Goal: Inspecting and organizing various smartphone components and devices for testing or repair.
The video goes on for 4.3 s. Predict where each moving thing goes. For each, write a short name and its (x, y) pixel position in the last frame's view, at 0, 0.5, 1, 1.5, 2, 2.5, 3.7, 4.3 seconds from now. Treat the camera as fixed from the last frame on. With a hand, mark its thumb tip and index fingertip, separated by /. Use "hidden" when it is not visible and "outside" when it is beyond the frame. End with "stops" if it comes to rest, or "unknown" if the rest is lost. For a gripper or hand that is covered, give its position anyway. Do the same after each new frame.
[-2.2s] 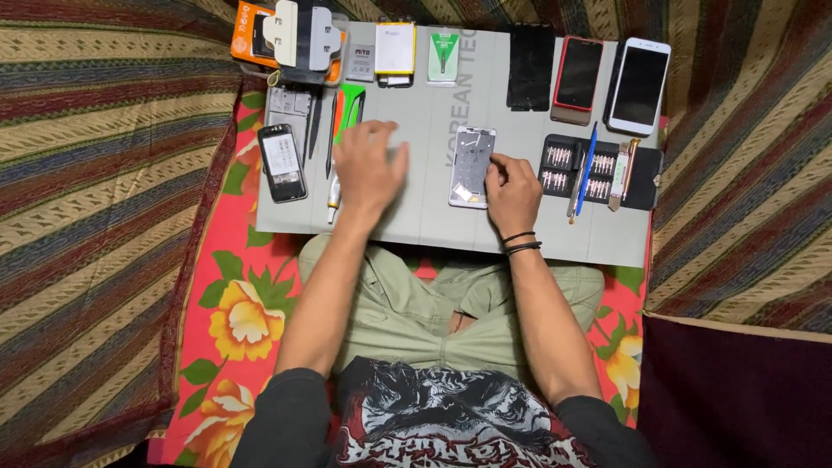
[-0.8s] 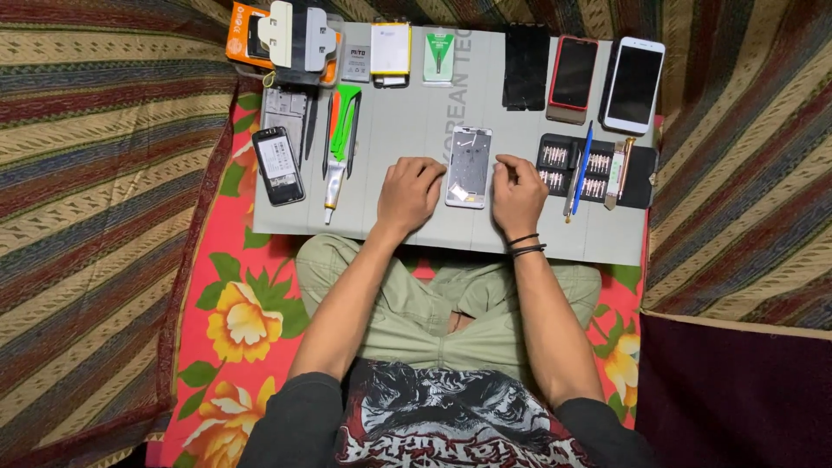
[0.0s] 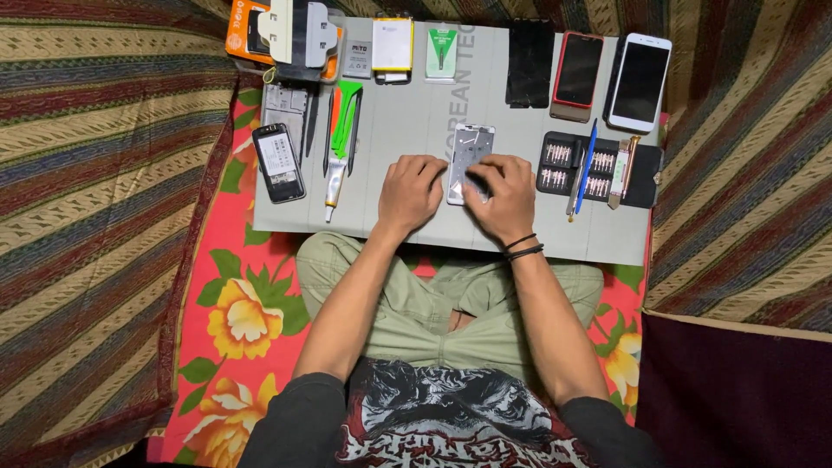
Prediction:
small dark button strip: hidden hidden hidden hidden hidden (445, 150) (418, 137) (418, 137)
left hand: (438, 176)/(445, 164) (440, 176)/(446, 165) (442, 176)/(445, 165) (447, 173)/(447, 150) (449, 161)/(450, 146) (442, 154)/(442, 147) (411, 145)/(416, 139) (412, 144)/(416, 139)
right hand: (464, 185)/(471, 170) (456, 190)/(459, 178) (455, 190)/(458, 180) (462, 183)/(470, 176) (462, 182)/(471, 175) (464, 182)/(471, 175) (449, 198)/(451, 187) (455, 192)/(457, 184)

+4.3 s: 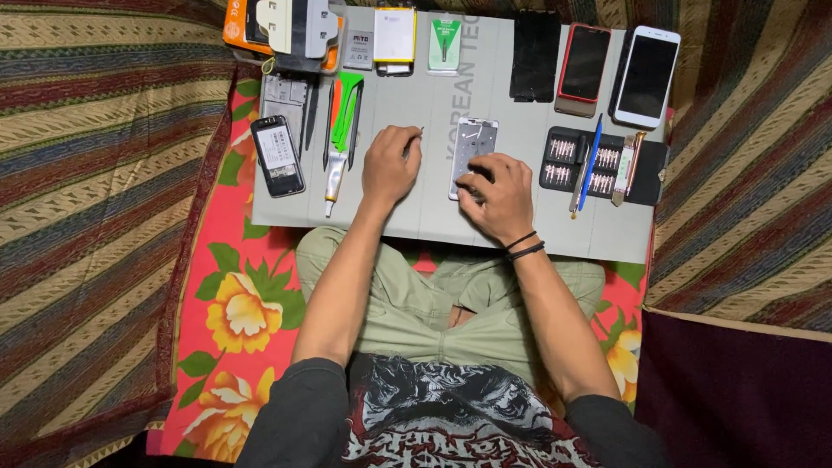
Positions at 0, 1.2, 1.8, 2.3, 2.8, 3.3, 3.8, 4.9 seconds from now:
left hand: (415, 139)/(419, 133) (450, 187)/(451, 179) (448, 181)/(448, 176) (363, 109)/(363, 106) (318, 42)/(315, 33) (326, 53)/(328, 47) (361, 66)/(364, 54) (449, 125)/(445, 124)
right hand: (458, 188)/(460, 180) (478, 173)/(478, 168) (478, 173)/(478, 168) (477, 173)/(478, 169) (481, 173)/(482, 166) (481, 173)/(482, 165) (477, 186)/(475, 166) (475, 184)/(476, 174)

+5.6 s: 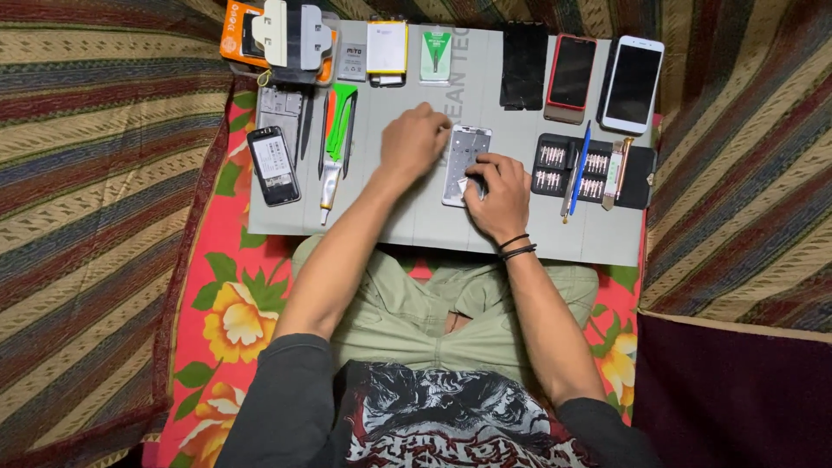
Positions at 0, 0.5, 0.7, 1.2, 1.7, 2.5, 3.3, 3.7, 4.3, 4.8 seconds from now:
left hand: (444, 133)/(443, 131) (470, 140)/(465, 137) (470, 138)/(467, 134) (407, 132)/(402, 124) (463, 156)/(461, 148) (449, 161)/(450, 148) (429, 137)/(425, 124) (433, 129)/(430, 127) (415, 128)/(417, 124) (315, 72)/(314, 68)
right hand: (469, 182)/(469, 175) (490, 171)/(486, 169) (489, 171)/(485, 169) (482, 173)/(481, 170) stops

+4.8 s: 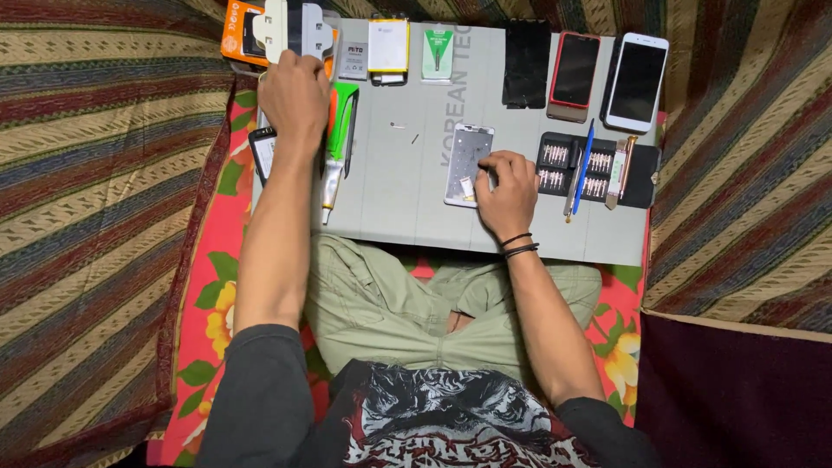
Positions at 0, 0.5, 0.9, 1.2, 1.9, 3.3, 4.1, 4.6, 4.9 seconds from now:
rose-gold smartphone body: (469, 165) (469, 165) (469, 165) (469, 165) (469, 165) (466, 146) (467, 158) (461, 148) (459, 146)
silver SIM card tray: (467, 186) (467, 186) (467, 186) (468, 185) hidden (398, 140) stops
left hand: (316, 71)/(315, 66) (309, 66)/(312, 63) (417, 124)/(422, 111) (465, 191)/(465, 167) (458, 176)/(459, 169) (449, 150)/(448, 126) (455, 166)/(453, 153) (446, 155)/(446, 140) (475, 165)/(436, 126)
right hand: (481, 173)/(482, 166) (482, 173)/(483, 165) (496, 170)/(493, 163) (495, 168)/(491, 166) (491, 169)/(487, 166) (481, 170)/(498, 147) (489, 167)/(493, 157) (485, 167)/(493, 158) (475, 173)/(485, 163)

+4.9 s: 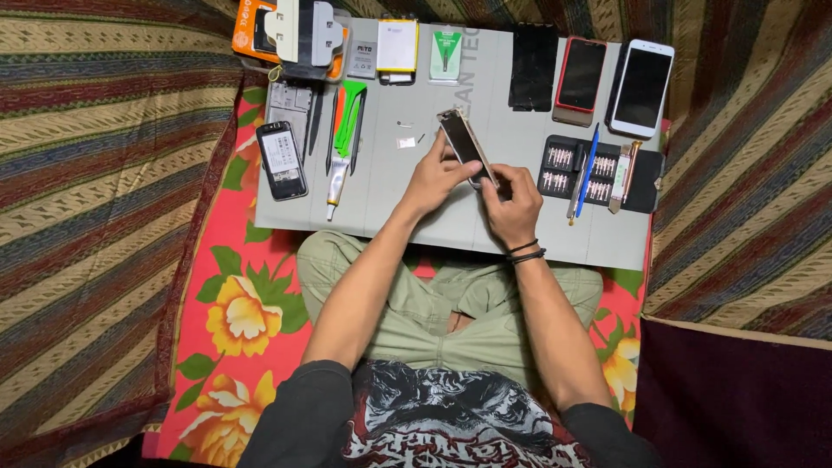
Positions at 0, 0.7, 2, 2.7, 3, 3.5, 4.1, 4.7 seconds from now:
left hand: (484, 169)/(445, 129) (473, 164)/(455, 129) (470, 170)/(459, 130) (471, 176)/(456, 128) (473, 173)/(454, 126) (466, 166)/(462, 146) stops
right hand: (483, 177)/(493, 167) (459, 195)/(473, 159) (457, 198)/(471, 161) (461, 196)/(473, 160) (465, 192)/(480, 163) (461, 188)/(502, 141) (482, 177)/(476, 156) (484, 174)/(478, 157)

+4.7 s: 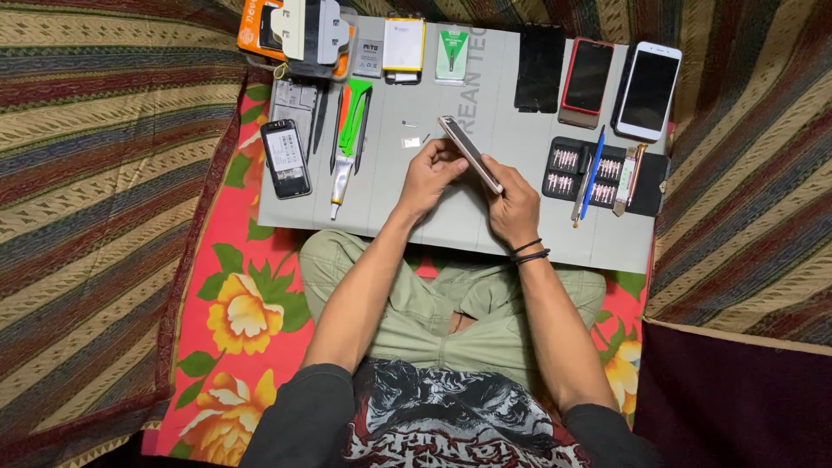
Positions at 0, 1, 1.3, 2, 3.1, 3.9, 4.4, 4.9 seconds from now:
rose-gold smartphone body: (471, 155) (470, 150) (473, 151) (472, 166) (494, 165) (493, 177) stops
left hand: (470, 161)/(459, 148) (462, 157)/(461, 141) (467, 162)/(461, 143) (459, 157)/(450, 129) (465, 165)/(457, 153) (464, 164)/(458, 164) stops
right hand: (487, 174)/(482, 157) (485, 183)/(485, 154) (475, 186)/(486, 154) (470, 186)/(484, 161) (500, 170)/(533, 152) (539, 164)/(541, 143) (503, 169)/(543, 138) (546, 163)/(540, 143)

